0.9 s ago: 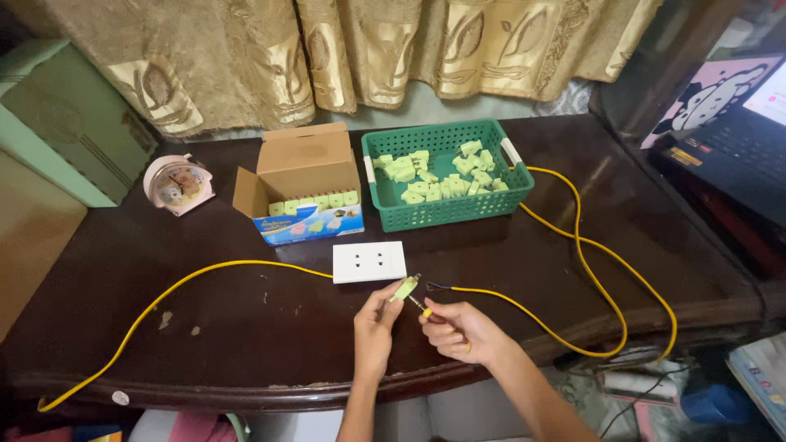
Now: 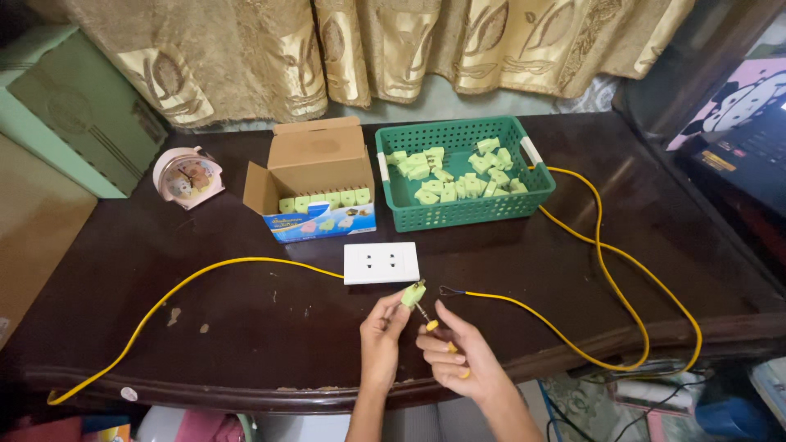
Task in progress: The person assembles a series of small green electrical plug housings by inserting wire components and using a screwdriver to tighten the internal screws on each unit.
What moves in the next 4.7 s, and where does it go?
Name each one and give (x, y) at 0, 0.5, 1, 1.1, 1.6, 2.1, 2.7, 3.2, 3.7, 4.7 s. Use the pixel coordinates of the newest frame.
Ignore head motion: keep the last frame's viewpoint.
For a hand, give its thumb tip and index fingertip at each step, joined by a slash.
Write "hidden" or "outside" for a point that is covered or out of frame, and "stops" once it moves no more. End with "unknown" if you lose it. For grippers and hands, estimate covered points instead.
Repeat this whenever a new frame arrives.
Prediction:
yellow and red screwdriver: (438, 333) (439, 332) (437, 333) (437, 333) (437, 331) (460, 285) (470, 280) stops
light green electrical plug: (413, 295) (415, 296) (414, 297) (415, 297) (412, 296) (336, 182) (361, 193) stops
left hand: (408, 307)/(409, 292) (408, 309)/(413, 293) (407, 308)/(413, 294) (408, 308)/(414, 294) (403, 306)/(408, 293) (335, 185)/(324, 177) (349, 191)/(348, 192) (352, 167)/(343, 170) (402, 176)/(409, 158) (418, 210)/(414, 197)
right hand: (438, 304)/(426, 331) (434, 306)/(426, 338) (430, 314)/(425, 338) (431, 314)/(426, 337) (433, 311)/(422, 337) (458, 287)/(456, 300) (469, 281)/(461, 290) stops

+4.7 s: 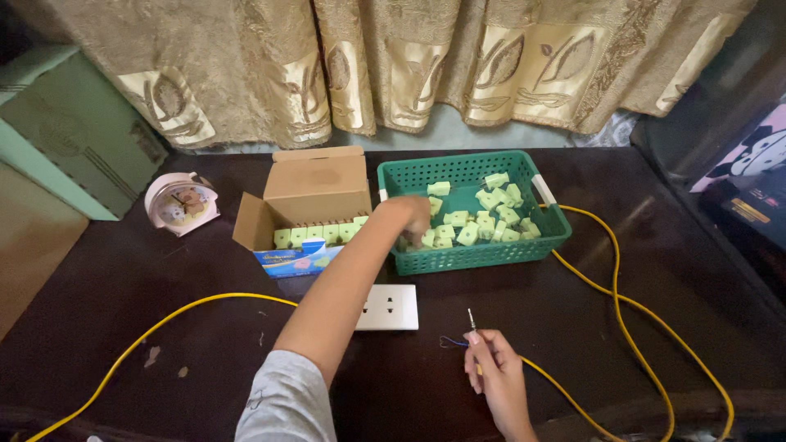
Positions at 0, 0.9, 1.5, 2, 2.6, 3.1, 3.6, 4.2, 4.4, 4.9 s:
yellow and red screwdriver: (474, 331) (467, 342) (455, 347) (450, 355) (428, 361) (430, 356) (424, 351) stops
left hand: (419, 250)/(415, 236) (430, 385)/(410, 372) (430, 387)/(421, 358) (426, 387)/(417, 357) stops
right hand: (473, 336)/(464, 342) (467, 348)/(464, 359) (466, 359)/(458, 336) (456, 346)/(469, 337) (435, 356)/(419, 338) (433, 341)/(438, 337) (428, 329)/(418, 320) (427, 331)/(422, 322) (432, 329)/(414, 318) (439, 328)/(416, 318)

